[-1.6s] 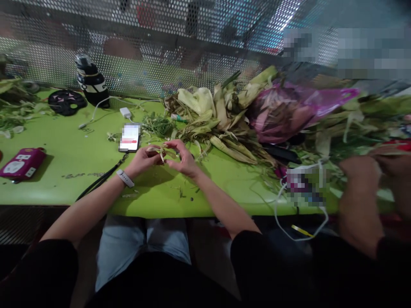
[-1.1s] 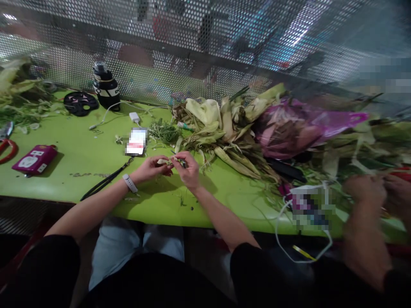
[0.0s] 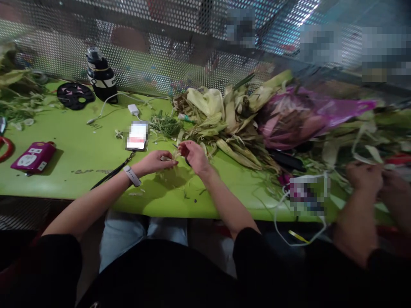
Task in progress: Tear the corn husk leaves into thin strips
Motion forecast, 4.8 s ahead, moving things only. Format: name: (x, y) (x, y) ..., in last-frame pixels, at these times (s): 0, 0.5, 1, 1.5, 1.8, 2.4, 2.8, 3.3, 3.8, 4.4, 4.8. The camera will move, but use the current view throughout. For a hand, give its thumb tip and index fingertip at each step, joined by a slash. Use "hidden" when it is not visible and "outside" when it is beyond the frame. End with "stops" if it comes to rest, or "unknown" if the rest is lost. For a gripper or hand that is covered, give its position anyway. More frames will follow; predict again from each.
small black scissors: (192, 155) (192, 155) (192, 155) (192, 155) (192, 155) (192, 155) (192, 155) (189, 152) (187, 147) (183, 151) (184, 152)
pale flat corn husk strip: hidden (180, 137) (188, 129) (168, 145) (171, 147) (164, 164) (151, 167) (150, 162) (144, 158) (149, 154) (150, 155)
left hand: (178, 166)/(173, 165) (164, 161)/(160, 157) (159, 149)/(157, 149) (170, 144)/(168, 145) (175, 158)/(171, 155) (173, 156)/(171, 152) (170, 151)/(166, 154) (164, 144)/(161, 148) (158, 140)/(154, 144) (162, 142)/(158, 147) (164, 145)/(160, 148)
right hand: (186, 144)/(183, 145) (183, 138)/(185, 141) (192, 129)/(194, 133) (174, 154)/(173, 155) (173, 143)/(176, 146) (179, 138)/(178, 144) (206, 128)/(207, 132) (190, 161)/(192, 155) (189, 159)/(192, 153) (181, 164)/(184, 158) (182, 164)/(184, 158)

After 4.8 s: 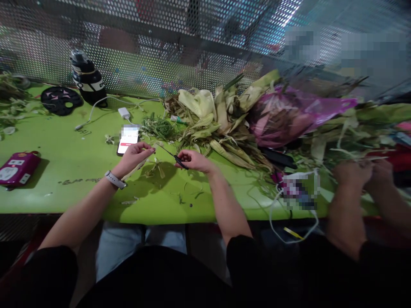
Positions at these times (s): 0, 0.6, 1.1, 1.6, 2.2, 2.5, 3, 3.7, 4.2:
small black scissors: (176, 158) (181, 157) (179, 158) (182, 151) (179, 152) (184, 150) (184, 150) (184, 150) (182, 152)
pale flat corn husk strip: (143, 162) (143, 164) (143, 165) (141, 167) (153, 160) (152, 152) (153, 152) (162, 156) (151, 140)
left hand: (156, 150)/(153, 154) (158, 155)/(154, 157) (158, 155)/(155, 158) (154, 149)/(151, 152) (152, 145)/(149, 144) (144, 139)/(141, 138) (144, 140)/(142, 138) (163, 161)/(164, 157) (151, 144)/(150, 142)
right hand: (176, 169)/(178, 162) (178, 167)/(182, 161) (176, 168)/(180, 162) (180, 157)/(186, 154) (183, 154)/(186, 152) (166, 162)/(165, 160) (163, 165)/(164, 164) (168, 160)/(165, 155) (183, 158)/(185, 156)

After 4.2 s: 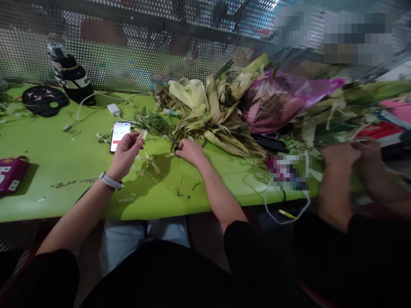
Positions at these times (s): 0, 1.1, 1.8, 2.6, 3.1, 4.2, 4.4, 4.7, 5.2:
small black scissors: (175, 146) (177, 148) (164, 154) (173, 145) (173, 146) (173, 142) stops
pale flat corn husk strip: (143, 137) (141, 138) (146, 143) (146, 144) (149, 144) (153, 167) (153, 169) (154, 173) (153, 173)
left hand: (143, 140)/(142, 138) (143, 139)/(144, 142) (147, 143)/(147, 146) (148, 144)/(150, 144) (150, 146)/(150, 146) (158, 156)/(158, 157) stops
right hand: (177, 152)/(180, 150) (174, 153)/(179, 149) (162, 166)/(167, 158) (169, 151)/(177, 150) (178, 146)/(180, 146) (162, 150)/(162, 152) (163, 150)/(162, 152) (160, 153)/(160, 154) (161, 153)/(159, 152)

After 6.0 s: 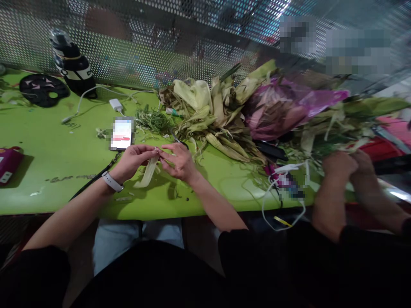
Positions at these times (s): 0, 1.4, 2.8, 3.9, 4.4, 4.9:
left hand: (158, 153)/(159, 153) (161, 156)/(160, 162) (160, 156)/(160, 158) (159, 155)/(158, 160) stops
right hand: (161, 160)/(155, 151) (164, 161)/(154, 156) (161, 156)/(158, 154) (166, 163)/(157, 160) stops

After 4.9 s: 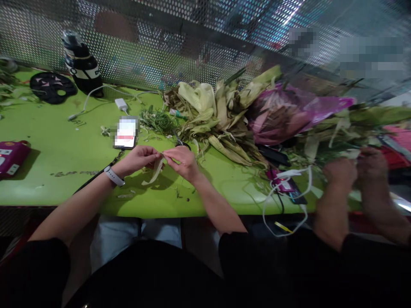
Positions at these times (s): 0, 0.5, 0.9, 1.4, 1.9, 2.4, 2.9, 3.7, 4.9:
pale flat corn husk strip: (156, 172) (158, 173) (157, 171) (158, 173) (157, 169) (158, 170) (158, 168) (157, 161) (154, 164)

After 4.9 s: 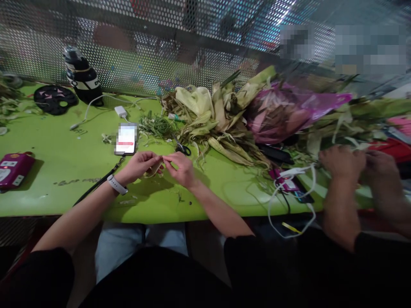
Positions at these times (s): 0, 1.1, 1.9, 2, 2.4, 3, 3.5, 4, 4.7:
pale flat corn husk strip: (155, 169) (158, 164) (160, 165) (160, 165) (158, 164) (160, 162) (161, 159) (162, 159) (160, 162)
left hand: (163, 158)/(161, 166) (163, 157)/(161, 163) (163, 158)/(157, 167) (163, 158)/(156, 168) (162, 156)/(159, 166) (161, 159)/(160, 164) (161, 159)/(159, 161) (158, 159)/(159, 157) (160, 159)/(158, 162)

